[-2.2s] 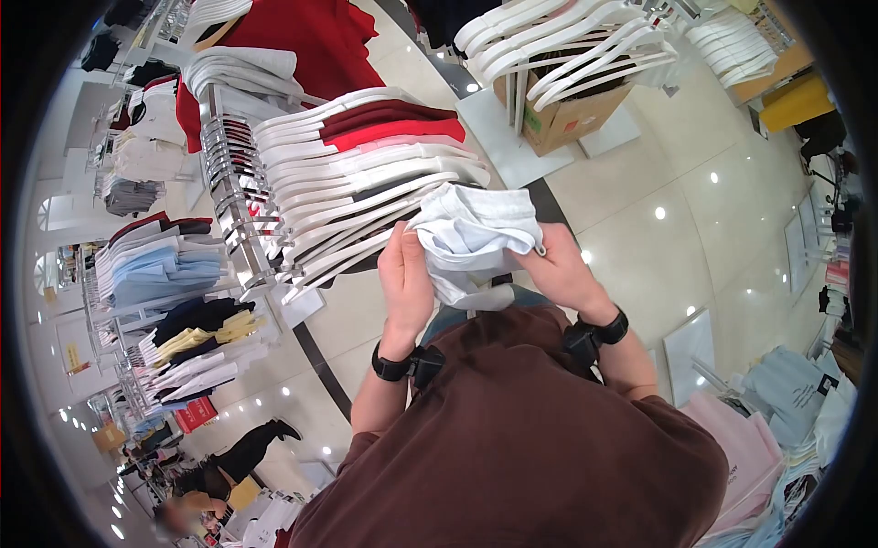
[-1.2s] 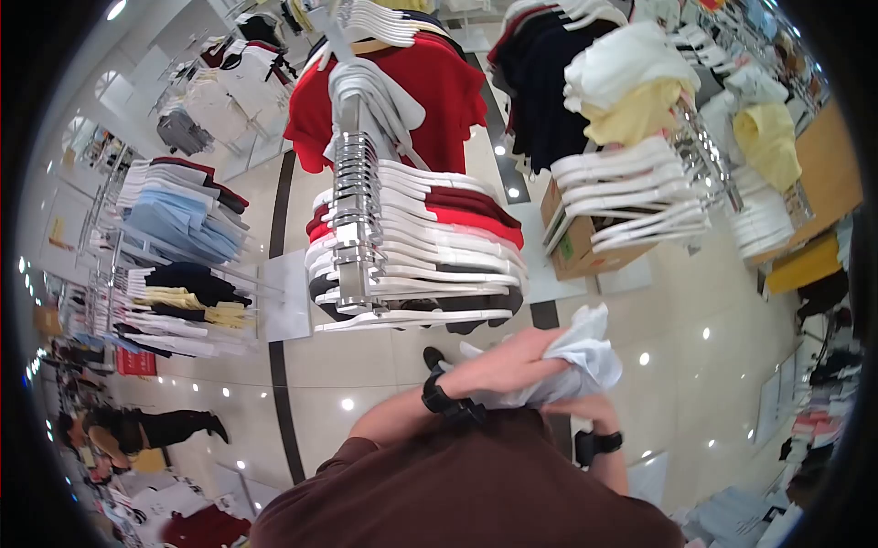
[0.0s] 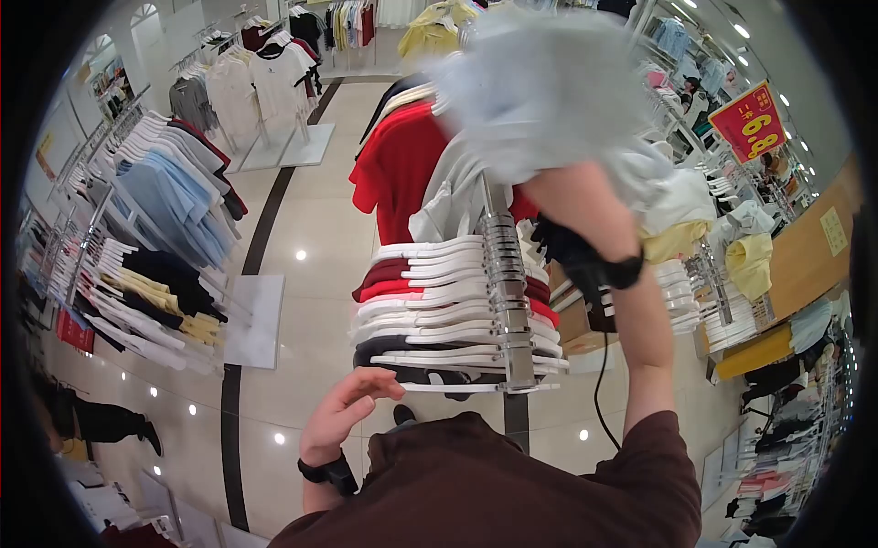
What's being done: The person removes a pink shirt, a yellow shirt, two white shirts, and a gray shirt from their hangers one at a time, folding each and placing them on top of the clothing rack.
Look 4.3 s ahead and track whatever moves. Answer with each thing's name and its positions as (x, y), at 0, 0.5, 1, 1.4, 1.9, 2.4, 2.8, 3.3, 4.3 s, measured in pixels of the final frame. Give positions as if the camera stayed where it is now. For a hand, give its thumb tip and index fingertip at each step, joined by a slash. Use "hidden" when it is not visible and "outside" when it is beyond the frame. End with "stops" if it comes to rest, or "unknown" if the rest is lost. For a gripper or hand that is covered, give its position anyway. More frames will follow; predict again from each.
light gray shirt: (542, 93) (452, 154) (455, 156) (462, 157) stops
dark gray and white shirts: (425, 362) (425, 362) (425, 362) (425, 362) (425, 362) (425, 362) (425, 362) (425, 362) (503, 369)
bunch of white plastic hangers: (466, 384) (466, 384) (466, 384) (466, 384) (466, 384) (466, 384) (473, 383) (469, 408) (469, 394)
left hand: (375, 403)/(393, 376) (379, 364)/(389, 345) (386, 343)/(385, 327) (406, 284)/(404, 265) (439, 280)/(434, 262) (424, 328)/(419, 294) (418, 390)/(410, 363) (407, 398)/(406, 403) (401, 374)/(403, 347)
right hand: (523, 173)/(522, 142) (473, 156)/(487, 123) (507, 193)/(514, 159) (548, 297)/(551, 275) (536, 297)/(540, 282) (548, 338)/(553, 312) (552, 381)/(554, 366) (551, 396)/(550, 393) (552, 372)/(546, 360)

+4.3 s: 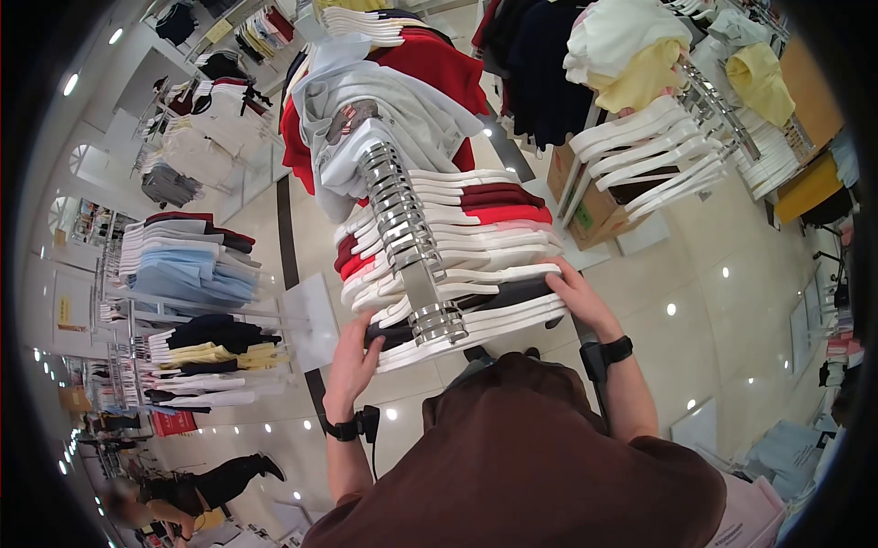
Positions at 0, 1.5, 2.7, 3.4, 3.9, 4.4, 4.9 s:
dark gray and white shirts: (487, 295) (471, 300) (467, 375) (521, 361) (555, 359) (599, 383) (587, 366)
left hand: (380, 338)/(372, 311) (404, 324)/(390, 299) (394, 365)/(399, 354) (505, 361)/(520, 355) (559, 369)/(564, 358) (570, 437)/(593, 410) (591, 362)/(595, 340)
right hand: (544, 281)/(539, 268) (521, 283)/(513, 277) (493, 340)/(500, 330) (540, 383)/(530, 373) (580, 371)/(564, 364) (674, 305)/(662, 302) (622, 343)/(605, 319)

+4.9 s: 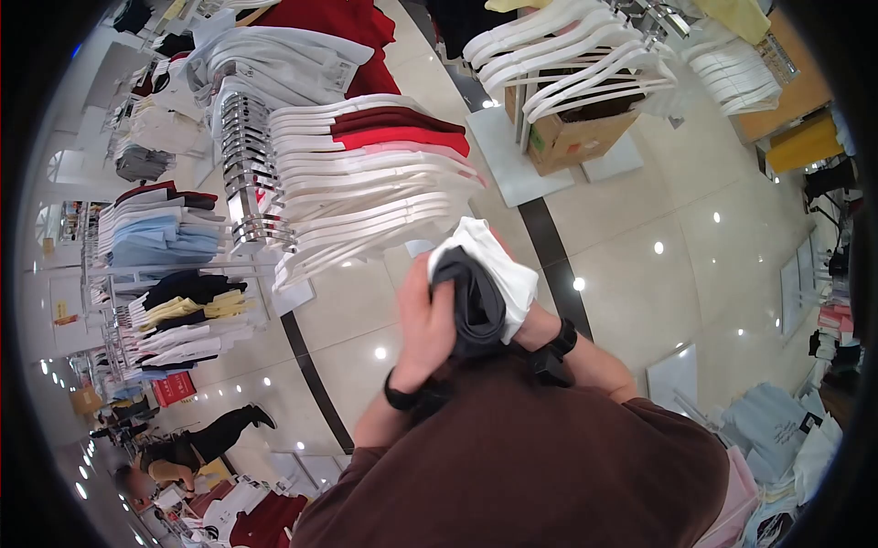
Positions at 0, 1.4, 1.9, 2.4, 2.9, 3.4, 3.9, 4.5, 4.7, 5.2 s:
dark gray and white shirts: (480, 288) (490, 238) (499, 220) (504, 226) (568, 206) hidden (264, 75) (276, 74) (272, 75) (278, 65)
left hand: (446, 278)/(451, 252) (421, 239)/(438, 211) (411, 247)/(428, 211) (489, 302)/(487, 248) (371, 314)/(361, 228) (261, 331)/(270, 298) (259, 315)/(262, 294) (242, 278)/(245, 259) (239, 267)/(236, 250) (251, 246)/(248, 230)
right hand: (482, 256)/(466, 228) (528, 260)/(513, 229) (537, 242)/(515, 224) (521, 261)/(505, 232) (570, 243)/(561, 203) unknown

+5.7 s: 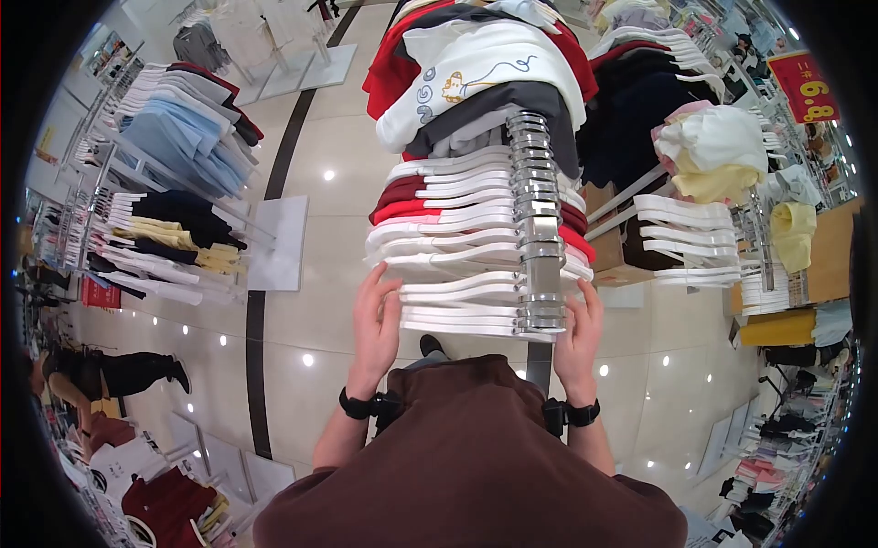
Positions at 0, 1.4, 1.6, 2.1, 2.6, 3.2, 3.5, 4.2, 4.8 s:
white shirt: (460, 269) (517, 263) (516, 263) (509, 264) (509, 267) (467, 330) (454, 342) (523, 355) (556, 376)
left hand: (394, 295)/(399, 283) (424, 275)/(416, 257) (431, 273)/(426, 251) (442, 273)/(424, 257) (443, 274)/(430, 253) (410, 292)/(414, 274) (407, 327)/(412, 319) (532, 364)/(541, 366) (560, 385)/(558, 377)
right hand: (563, 310)/(562, 299) (602, 273)/(577, 261) (601, 272)/(574, 260) (558, 284)/(543, 272) (520, 283)/(504, 275) (528, 312)/(508, 308) (513, 347)/(507, 340) (535, 391)/(530, 375) (647, 391)/(642, 387)

